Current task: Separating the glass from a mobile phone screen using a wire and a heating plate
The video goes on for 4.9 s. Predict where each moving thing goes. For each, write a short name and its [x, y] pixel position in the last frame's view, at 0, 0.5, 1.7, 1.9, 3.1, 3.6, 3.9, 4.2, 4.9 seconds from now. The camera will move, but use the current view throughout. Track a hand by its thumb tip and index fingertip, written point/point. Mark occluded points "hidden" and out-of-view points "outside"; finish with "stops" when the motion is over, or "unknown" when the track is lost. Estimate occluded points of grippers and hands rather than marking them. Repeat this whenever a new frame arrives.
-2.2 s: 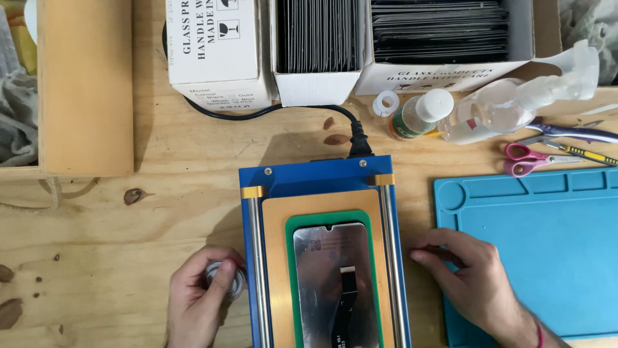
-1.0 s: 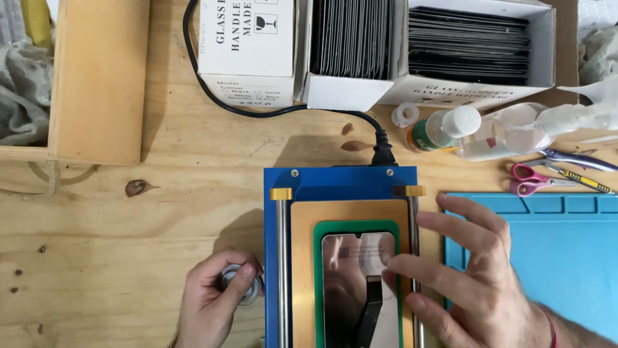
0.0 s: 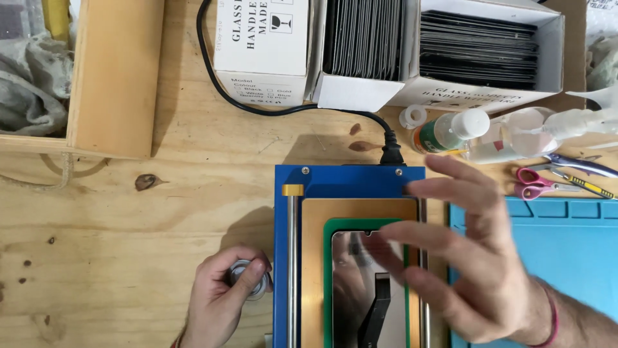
small round wire spool: [249, 278] [249, 277] [239, 297] [237, 300] [213, 330] [202, 337] [198, 321] [200, 293] [224, 295]
small green stick wire handle: hidden hidden [450, 279] [450, 270] [437, 256] [437, 254] [436, 263] [440, 270] [439, 291]
left hand: [263, 262]/[265, 271] [260, 259]/[264, 269] [244, 265]/[246, 279] [246, 268]/[246, 281] [220, 295]/[227, 315] [208, 303]/[218, 321] [194, 296]/[211, 302] [187, 282]/[201, 271] [211, 276]/[223, 276]
right hand: [417, 269]/[397, 233] [429, 262]/[415, 232] [455, 265]/[446, 262] [457, 256]/[448, 255] [441, 244]/[433, 238] [443, 245]/[433, 241] [439, 247]/[432, 250] [439, 252]/[433, 254] [445, 272]/[437, 278]

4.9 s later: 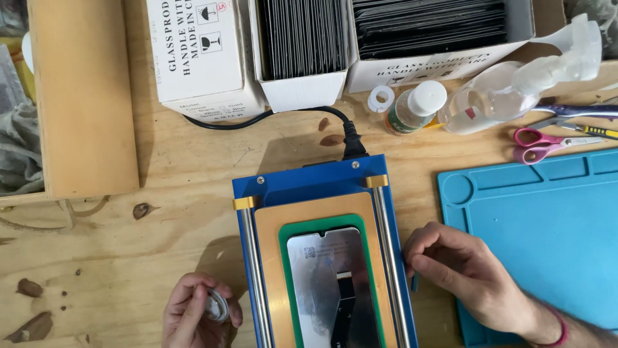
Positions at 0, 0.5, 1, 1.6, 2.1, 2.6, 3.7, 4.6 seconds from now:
small round wire spool: [215, 305] [220, 304] [220, 304] [223, 308] [226, 308] [231, 311] [220, 319] [216, 336]
small green stick wire handle: [414, 281] [417, 293] [421, 300] [429, 305] [437, 308] [439, 307] [447, 281] hidden
left hand: [201, 289]/[213, 288] [210, 289]/[223, 287] [205, 280]/[230, 282] [214, 282]/[233, 290] [219, 288]/[236, 291] [227, 282]/[239, 294] [227, 292]/[234, 304] [223, 308]/[232, 325]
right hand: [418, 261]/[413, 267] [424, 271]/[418, 280] [429, 276]/[424, 285] [435, 283]/[430, 292] [441, 287]/[439, 296] [447, 285]/[442, 297] [455, 252]/[444, 257] [439, 234]/[437, 237]

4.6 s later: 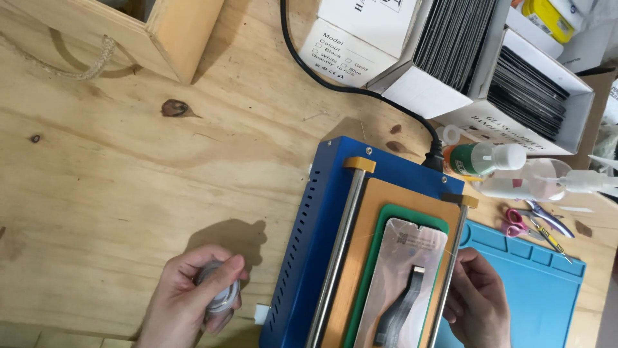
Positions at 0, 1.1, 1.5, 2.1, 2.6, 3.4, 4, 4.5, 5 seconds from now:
small round wire spool: [219, 288] [192, 284] [214, 263] [243, 269] [247, 269] [271, 264] [275, 260] [258, 272] [238, 284]
small green stick wire handle: hidden hidden hidden hidden [429, 311] [422, 331] [433, 332] [438, 322] [443, 310]
left hand: [239, 260]/[239, 282] [193, 281]/[198, 263] [211, 256]/[210, 232] [241, 252]/[249, 250] [252, 249]/[255, 245] [283, 233]/[282, 246] [286, 229]/[289, 239] [273, 243]/[269, 250] [253, 253]/[252, 268]
right hand: [455, 264]/[451, 266] [457, 261]/[450, 263] [452, 268]/[445, 269] [446, 281]/[437, 284] [441, 290]/[433, 295] [430, 309]/[423, 315] [444, 308]/[439, 316] [445, 299]/[438, 293] [455, 284]/[448, 292]

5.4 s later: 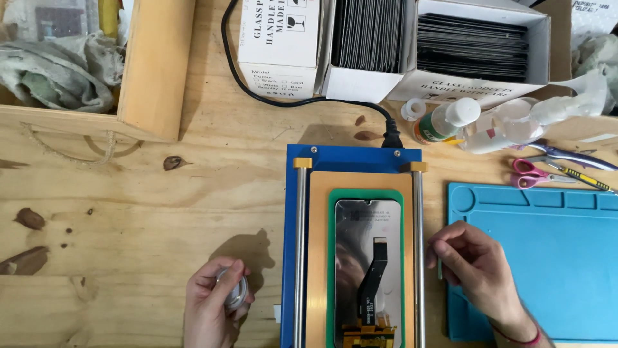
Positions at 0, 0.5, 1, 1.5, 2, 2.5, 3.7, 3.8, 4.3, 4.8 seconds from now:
small round wire spool: [234, 289] [218, 285] [223, 279] [237, 268] [249, 262] [253, 259] [260, 262] [259, 263] [252, 265] [238, 273]
small green stick wire handle: [440, 268] [431, 244] [425, 256] [437, 272] [440, 284] [448, 286] [448, 287] [447, 287] [448, 273] [443, 267]
left hand: [238, 262]/[244, 274] [227, 260]/[231, 272] [229, 254]/[230, 265] [246, 245]/[246, 257] [260, 241]/[261, 251] [264, 238]/[267, 248] [271, 240]/[275, 250] [270, 240]/[274, 251] [260, 244]/[266, 252] [244, 249]/[252, 260]
right hand: [439, 244]/[436, 250] [433, 234]/[431, 239] [429, 236]/[429, 245] [433, 246]/[436, 257] [436, 258]/[437, 269] [443, 260]/[442, 273] [451, 265]/[448, 276] [448, 264]/[446, 276] [451, 249]/[447, 261] [440, 241]/[438, 253]

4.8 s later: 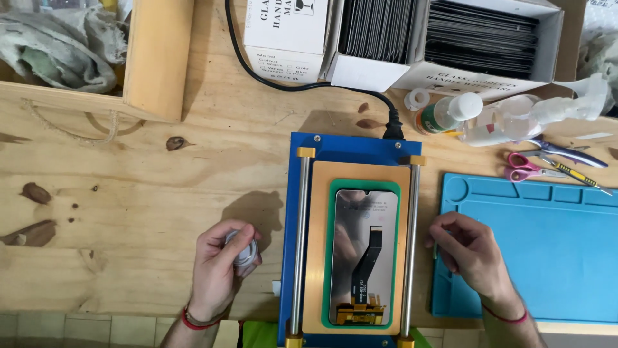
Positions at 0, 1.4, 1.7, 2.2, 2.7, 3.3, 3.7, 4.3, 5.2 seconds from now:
small round wire spool: [243, 250] [214, 257] [221, 249] [242, 247] [254, 250] [259, 252] [266, 249] [261, 251] [244, 277]
small green stick wire handle: [435, 250] [421, 248] [424, 250] [426, 259] [427, 268] [433, 280] [439, 285] [446, 283] [432, 257]
left hand: [249, 228]/[256, 239] [209, 238]/[223, 242] [219, 241]/[217, 231] [238, 235]/[244, 226] [260, 233]/[264, 224] [265, 228]/[271, 236] [272, 224]/[278, 234] [271, 226]/[276, 237] [246, 251]/[251, 257]
right hand: [434, 227]/[431, 238] [422, 226]/[418, 234] [424, 228]/[420, 237] [426, 235]/[423, 244] [427, 245]/[423, 255] [431, 258]/[426, 266] [436, 265]/[429, 274] [444, 258]/[440, 268] [429, 235]/[426, 245]

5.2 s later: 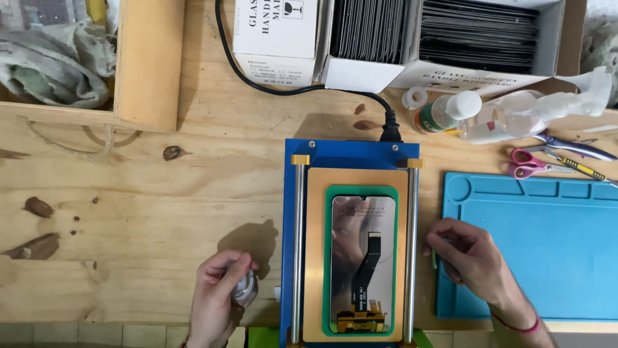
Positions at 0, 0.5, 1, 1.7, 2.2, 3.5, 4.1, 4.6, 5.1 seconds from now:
small round wire spool: [243, 285] [233, 299] [221, 307] [211, 308] [222, 303] [253, 254] [256, 258] [249, 265] [235, 273]
small green stick wire handle: [434, 259] [427, 252] [426, 253] [424, 256] [426, 266] [448, 273] [453, 268] hidden hidden
left hand: [245, 259]/[250, 265] [238, 272]/[244, 281] [227, 282]/[235, 291] [215, 282]/[224, 291] [223, 277]/[233, 287] [266, 236]/[269, 241] [266, 235]/[272, 244] [258, 241]/[266, 252] [244, 252]/[251, 257]
right hand: [430, 237]/[428, 247] [422, 231]/[420, 240] [422, 232]/[419, 240] [421, 233]/[417, 240] [424, 242]/[420, 250] [443, 252]/[438, 256] [449, 246]/[444, 250] [441, 238]/[438, 242] [431, 231]/[427, 236]

